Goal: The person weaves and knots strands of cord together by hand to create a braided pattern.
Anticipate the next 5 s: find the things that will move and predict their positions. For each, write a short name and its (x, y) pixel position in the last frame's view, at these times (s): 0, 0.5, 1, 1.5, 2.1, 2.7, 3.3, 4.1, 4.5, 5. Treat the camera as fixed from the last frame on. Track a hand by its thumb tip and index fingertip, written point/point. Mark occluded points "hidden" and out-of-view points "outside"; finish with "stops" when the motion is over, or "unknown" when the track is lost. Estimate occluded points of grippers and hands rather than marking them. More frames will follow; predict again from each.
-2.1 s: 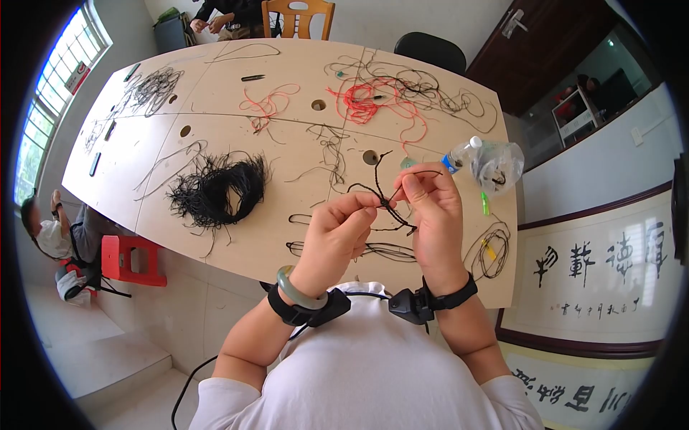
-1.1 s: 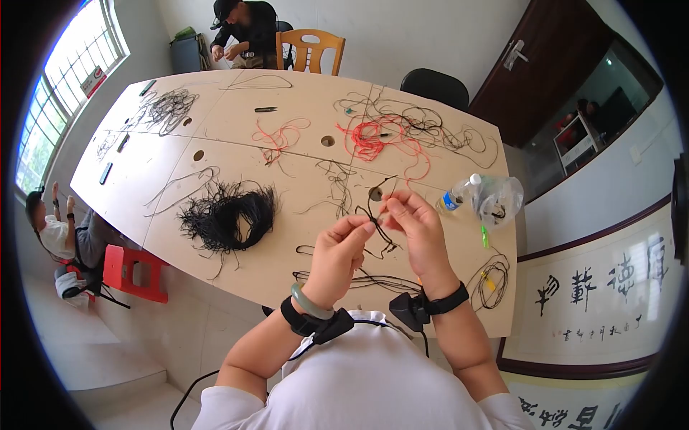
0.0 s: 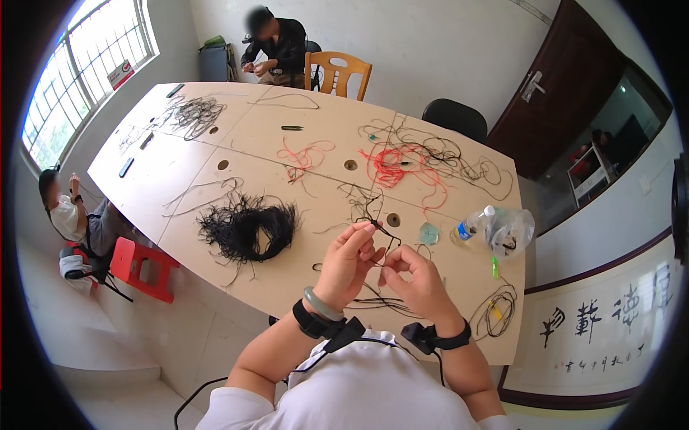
knotted black cord: (377, 226) (399, 256) (403, 267) (404, 263) (403, 259) (403, 256) (401, 252) (393, 260) (392, 260) (395, 256)
left hand: (368, 227)/(373, 226) (397, 259)/(397, 262) (400, 271)/(395, 269) (400, 264)/(403, 266) (399, 262)/(400, 265) (400, 263)/(398, 261) (392, 249)/(391, 247) (382, 251)/(378, 255) (372, 246)/(371, 249) (370, 245)/(376, 251)
right hand: (384, 273)/(388, 270) (411, 252)/(410, 254) (409, 267)/(410, 273) (409, 266)/(411, 261) (410, 262)/(411, 255) (415, 259)/(412, 257) (411, 257)/(407, 257) (422, 265)/(421, 266) (433, 269)/(430, 273) (450, 253)/(449, 257)

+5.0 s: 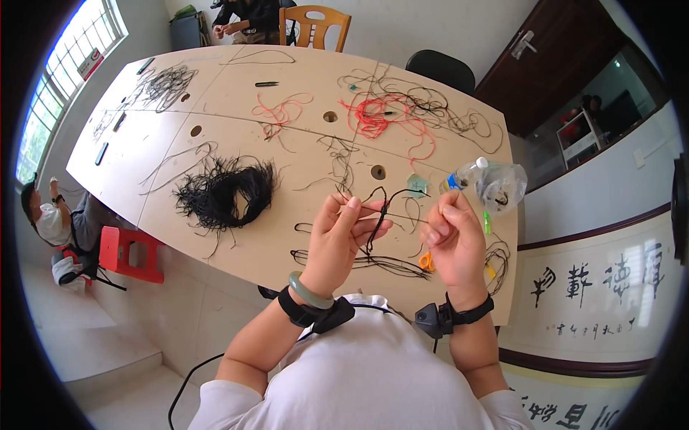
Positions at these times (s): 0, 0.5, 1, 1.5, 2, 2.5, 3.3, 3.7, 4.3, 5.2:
knotted black cord: (383, 212) (360, 204) (369, 206) (385, 217) (375, 205) (372, 198) (383, 205) (397, 215) (382, 203) (373, 204)
left hand: (353, 200)/(360, 207) (358, 208)/(355, 198) (356, 205)/(369, 197) (368, 218)/(380, 206) (367, 211)/(366, 206) (364, 197)/(363, 196) (368, 207)/(375, 204) (381, 222)/(394, 211) (375, 212)/(373, 209) (366, 207)/(366, 210)
right hand: (448, 207)/(447, 212) (427, 201)/(427, 206) (444, 186)/(444, 191) (456, 184)/(455, 191) (387, 222)/(388, 219) (394, 220)/(381, 216) (387, 215)/(387, 210) (405, 216)/(401, 220) (394, 209)/(387, 206) (393, 205)/(391, 203)

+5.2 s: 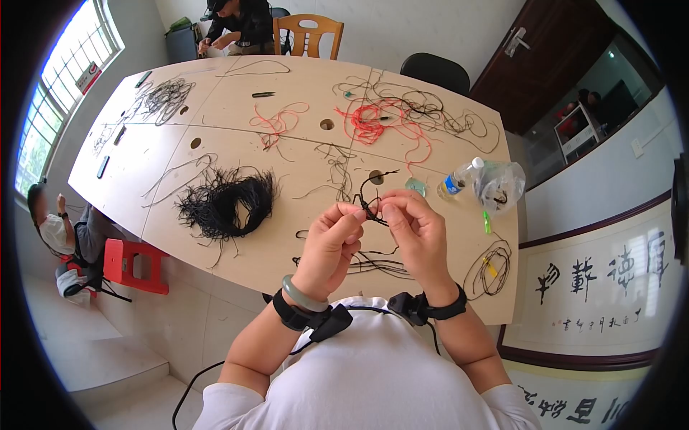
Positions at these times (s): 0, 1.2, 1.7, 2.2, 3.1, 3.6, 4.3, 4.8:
knotted black cord: (366, 209) (394, 222) (393, 220) (391, 218) (387, 210) (388, 213) (374, 213) (380, 216)
left hand: (359, 212)/(359, 215) (392, 236)/(383, 217) (393, 235)/(388, 221) (373, 223)/(384, 223) (371, 217)/(381, 221) (379, 226)/(387, 229) (365, 214)/(368, 222) (374, 221)/(377, 221)
right hand: (385, 209)/(383, 207) (404, 205)/(404, 199) (400, 204)/(399, 200) (411, 193)/(411, 195) (409, 185)/(408, 186) (410, 188)/(408, 190) (403, 199)/(401, 202) (390, 210)/(389, 212)

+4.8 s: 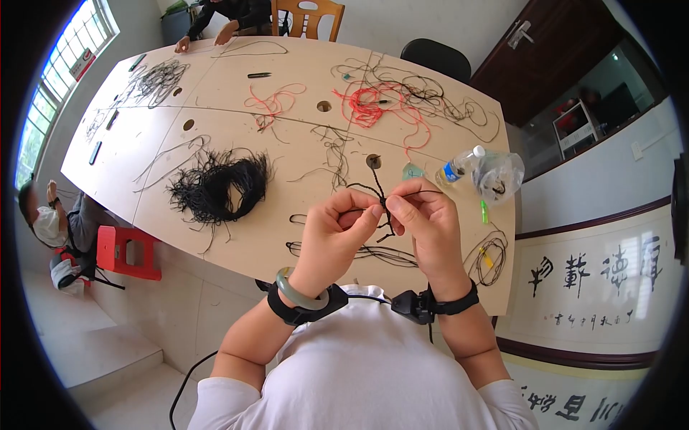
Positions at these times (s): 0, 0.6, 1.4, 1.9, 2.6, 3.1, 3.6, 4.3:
knotted black cord: (383, 202) (381, 204) (356, 171) (371, 188) (381, 208) (387, 204) (388, 211) (384, 213)
left hand: (377, 208)/(380, 208) (376, 210)/(379, 208) (348, 177)/(358, 175) (358, 187)/(365, 189) (385, 220)/(383, 213) (383, 203)/(385, 214) (389, 220)/(389, 224) (378, 222)/(381, 219)
right hand: (395, 197)/(392, 199) (397, 192)/(392, 201) (359, 218)/(363, 207) (393, 207)/(394, 203) (399, 203)/(399, 203) (400, 204)/(398, 206) (404, 203)/(404, 208) (399, 224)/(399, 219)

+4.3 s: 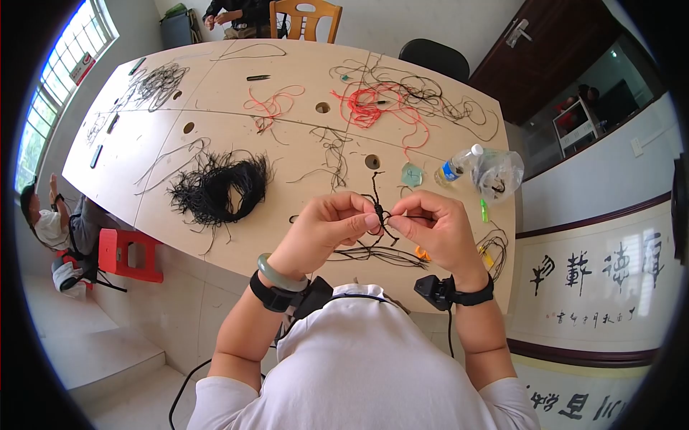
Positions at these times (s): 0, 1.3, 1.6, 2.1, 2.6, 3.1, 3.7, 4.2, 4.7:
knotted black cord: (379, 211) (380, 203) (380, 200) (390, 192) (374, 178) (372, 183) (419, 164) (407, 160) (426, 184)
left hand: (373, 220)/(376, 217) (377, 218)/(370, 204) (372, 218)/(371, 210) (385, 218)/(384, 204) (357, 186)/(354, 187) (341, 175)/(346, 178) (381, 156)/(394, 162) (396, 166)/(397, 167) (397, 177)/(412, 183)
right hand: (394, 222)/(394, 217) (391, 214)/(389, 209) (398, 206)/(391, 207) (403, 207)/(393, 203) (398, 215)/(397, 210) (419, 219)/(417, 217) (486, 173)/(483, 178) (419, 219)/(412, 227) (513, 191)/(508, 195)

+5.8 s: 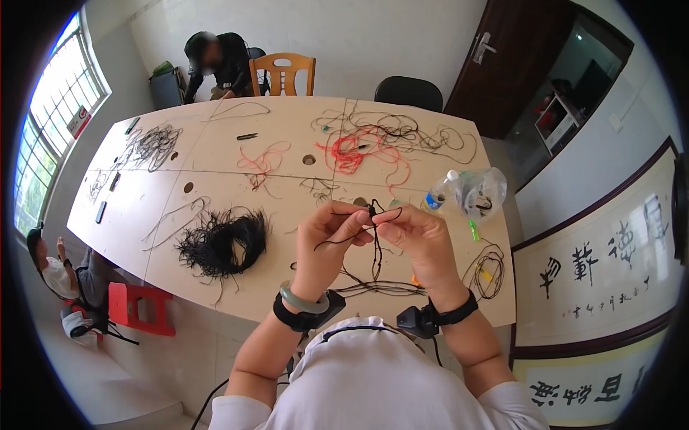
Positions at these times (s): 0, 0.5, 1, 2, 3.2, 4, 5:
knotted black cord: (372, 213) (390, 217) (375, 229) (372, 227) (402, 211) (377, 222) (371, 220)
left hand: (362, 216)/(362, 213) (367, 235)/(381, 221) (369, 239)/(364, 232) (368, 235)/(361, 225) (355, 243)/(351, 236) (368, 235)/(375, 231) (375, 227)/(372, 226)
right hand: (382, 229)/(378, 220) (395, 231)/(402, 218) (385, 237)/(400, 214) (386, 244)/(384, 229) (420, 199)/(418, 199) (396, 209)/(395, 210) (384, 221)/(386, 221)

